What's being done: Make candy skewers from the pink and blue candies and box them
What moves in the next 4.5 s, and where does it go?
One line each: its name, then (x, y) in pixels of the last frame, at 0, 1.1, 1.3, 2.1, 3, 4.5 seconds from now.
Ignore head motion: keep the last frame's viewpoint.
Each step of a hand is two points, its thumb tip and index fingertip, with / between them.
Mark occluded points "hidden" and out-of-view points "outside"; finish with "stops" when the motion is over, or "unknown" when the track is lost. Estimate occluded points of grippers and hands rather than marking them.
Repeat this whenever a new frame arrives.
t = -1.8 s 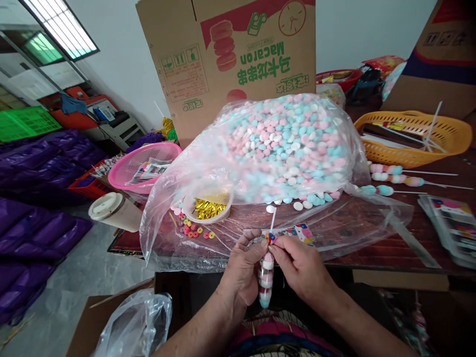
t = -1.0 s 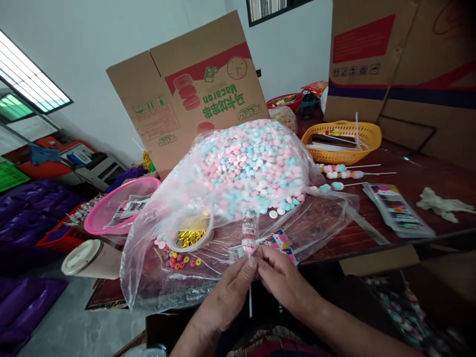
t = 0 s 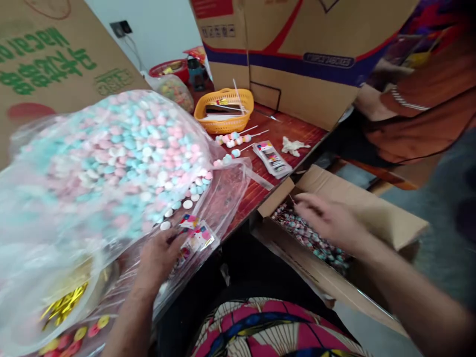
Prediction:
pink and blue candy skewer: (229, 157) (229, 157) (229, 157) hidden (210, 219) (204, 254)
printed clear candy wrapper: (190, 238) (171, 238) (172, 232) (167, 240) (163, 246) (198, 261)
left hand: (183, 234)/(181, 236) (170, 249)/(170, 248) (176, 241)/(177, 249) (157, 248)/(171, 238) (156, 261)/(175, 252) (226, 276)/(213, 258)
right hand: (294, 214)/(291, 206) (173, 235)/(182, 239) (175, 231)/(190, 239) unknown

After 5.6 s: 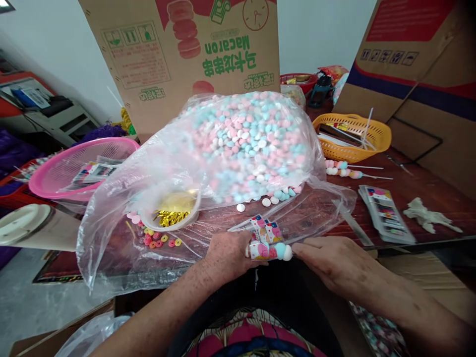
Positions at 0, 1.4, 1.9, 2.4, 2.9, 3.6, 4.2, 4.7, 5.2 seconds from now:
pink and blue candy skewer: (269, 252) (266, 254) (266, 258) (268, 263) (267, 259) (264, 248) (257, 258) stops
printed clear candy wrapper: (258, 251) (259, 256) (255, 260) (261, 264) (263, 260) (262, 248) (255, 257) (253, 258) (255, 247)
left hand: (264, 262)/(249, 248) (278, 284)/(269, 256) (265, 294)/(257, 258) (268, 290)/(259, 273) (276, 282)/(264, 266) (263, 273)/(261, 242) (263, 270)/(259, 258) (253, 278)/(244, 259) unknown
right hand: (308, 258)/(297, 265) (300, 251)/(291, 258) (306, 254)/(291, 258) (308, 261)/(292, 264) (298, 266)/(287, 272) (299, 246)/(300, 258) (286, 258)/(288, 273) (304, 260)/(306, 274) (296, 257)/(296, 270)

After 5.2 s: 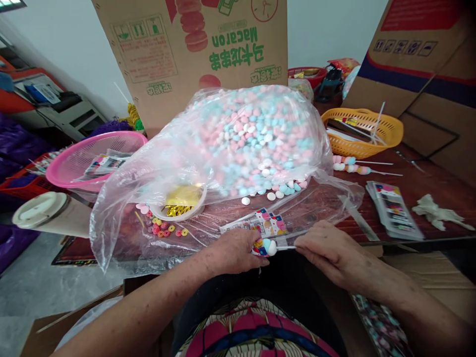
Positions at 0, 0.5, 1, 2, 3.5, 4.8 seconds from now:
pink and blue candy skewer: (262, 247) (265, 230) (263, 226) (258, 244) (250, 259) (242, 280)
printed clear candy wrapper: (261, 238) (263, 229) (261, 226) (257, 245) (249, 260) (241, 284)
right hand: (301, 247)/(301, 259) (270, 235)/(268, 239) (265, 237)/(261, 240) (287, 226)/(296, 250) (279, 216)/(291, 240) (264, 233)/(259, 235)

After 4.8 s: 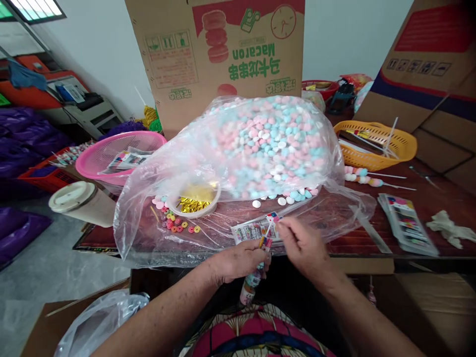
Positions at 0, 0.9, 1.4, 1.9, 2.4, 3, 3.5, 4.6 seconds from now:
pink and blue candy skewer: (254, 275) (190, 253) (190, 271) (191, 273) (181, 268) (174, 262) (171, 255) (278, 253)
printed clear candy wrapper: (252, 279) (189, 254) (190, 275) (190, 276) (180, 272) (174, 267) (171, 259) (279, 261)
gold twist tie: hidden hidden hidden hidden hidden hidden (190, 190) (289, 233)
left hand: (269, 257)/(268, 265) (195, 253)/(202, 261) (192, 252)/(202, 263) (194, 253)/(202, 262) (181, 247)/(191, 253) (176, 239)/(183, 243) (173, 232)/(181, 233) (287, 231)/(279, 229)
right hand: (276, 231)/(270, 233) (194, 211)/(201, 226) (200, 197)/(202, 203) (200, 196)/(200, 202) (205, 198)/(204, 203) (204, 196)/(203, 203) (198, 190)/(194, 200) (302, 233)/(283, 228)

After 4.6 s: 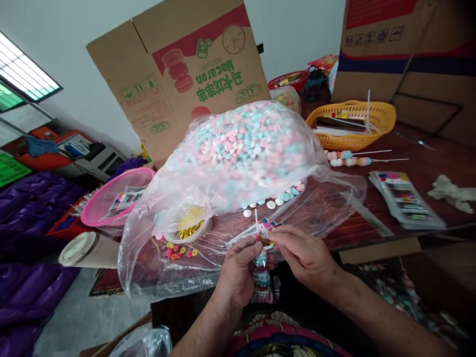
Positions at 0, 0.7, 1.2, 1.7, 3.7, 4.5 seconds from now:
pink and blue candy skewer: (261, 270) (274, 263) (272, 268) (256, 271) hidden hidden
printed clear candy wrapper: (262, 278) (272, 271) (270, 274) (255, 280) hidden hidden
printed clear candy wrapper: (245, 236) (245, 236) (245, 236) (245, 236) (265, 222) (271, 224)
left hand: (266, 245)/(263, 242) (282, 246)/(287, 256) (280, 249)/(277, 252) (261, 246)/(250, 236) (263, 217)/(265, 218) (272, 229)/(271, 223)
right hand: (281, 244)/(262, 243) (278, 244)/(263, 227) (277, 252)/(268, 253) (263, 253)/(268, 268) (390, 259)/(378, 250) (276, 219)/(279, 227)

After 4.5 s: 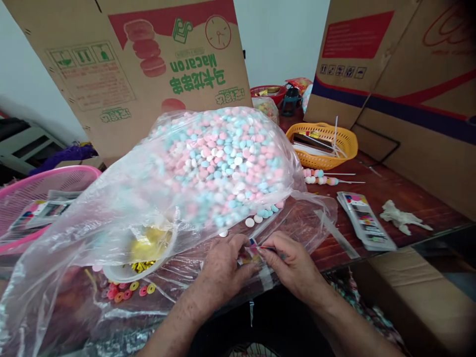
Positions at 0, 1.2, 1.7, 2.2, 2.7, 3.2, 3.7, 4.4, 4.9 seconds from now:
printed clear candy wrapper: (251, 250) hidden (245, 246) (237, 264) (238, 268) (240, 264) (237, 270) (253, 290) (225, 278)
pink and blue candy skewer: (314, 174) (309, 168) (301, 186) (288, 212) (288, 272) (290, 285) (273, 249) (315, 236) (269, 263)
pink and blue candy skewer: (321, 180) (317, 173) (309, 197) (286, 263) stops
right hand: (259, 248)/(262, 258) (324, 178)/(325, 174) unknown

